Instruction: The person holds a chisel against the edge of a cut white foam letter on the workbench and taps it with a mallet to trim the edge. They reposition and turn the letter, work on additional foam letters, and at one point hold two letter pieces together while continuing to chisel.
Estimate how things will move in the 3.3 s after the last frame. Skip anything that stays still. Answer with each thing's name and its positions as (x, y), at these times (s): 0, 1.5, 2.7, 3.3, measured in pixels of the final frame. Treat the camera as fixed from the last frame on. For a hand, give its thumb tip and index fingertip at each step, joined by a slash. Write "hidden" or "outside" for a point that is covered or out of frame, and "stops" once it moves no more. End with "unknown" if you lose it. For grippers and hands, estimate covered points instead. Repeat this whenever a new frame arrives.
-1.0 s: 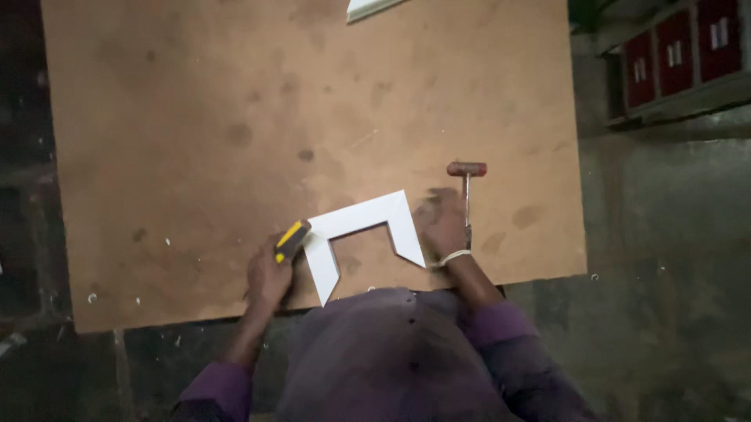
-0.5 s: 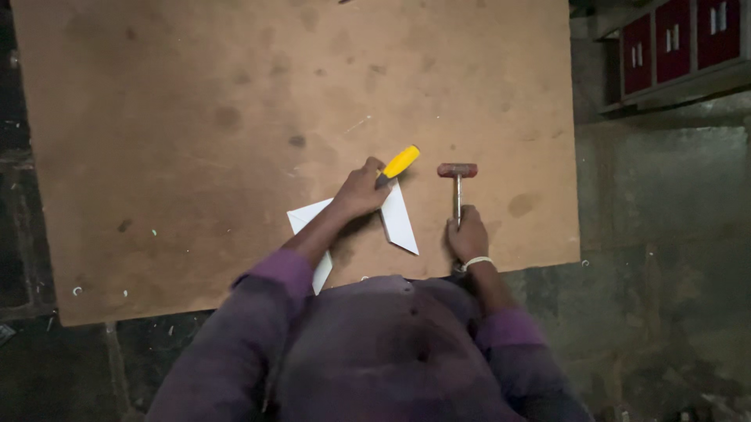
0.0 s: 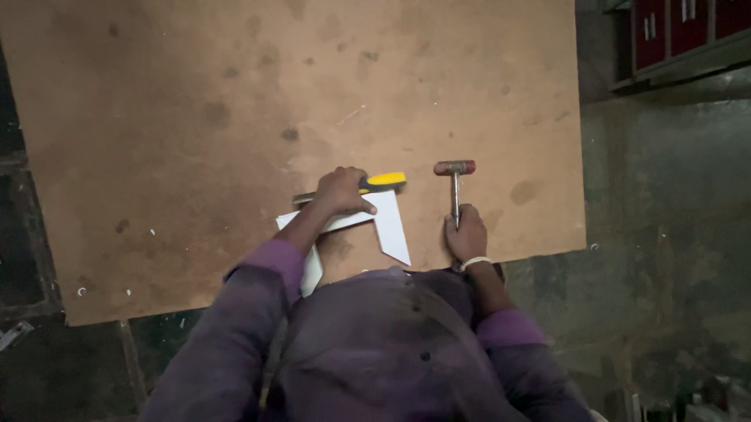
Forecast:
white three-sided frame piece: (340, 217) (322, 204) stops
chisel with yellow and black handle: (367, 185) (316, 249) (354, 180) (356, 184)
red-headed mallet with metal handle: (455, 196) (455, 196) (437, 193) (439, 192)
left hand: (378, 213)/(368, 182) (332, 256)/(313, 256) (363, 184)/(351, 176) (365, 191)/(354, 174)
right hand: (444, 210)/(457, 204) (389, 234)/(384, 220) (440, 208)/(467, 185) (447, 209)/(467, 190)

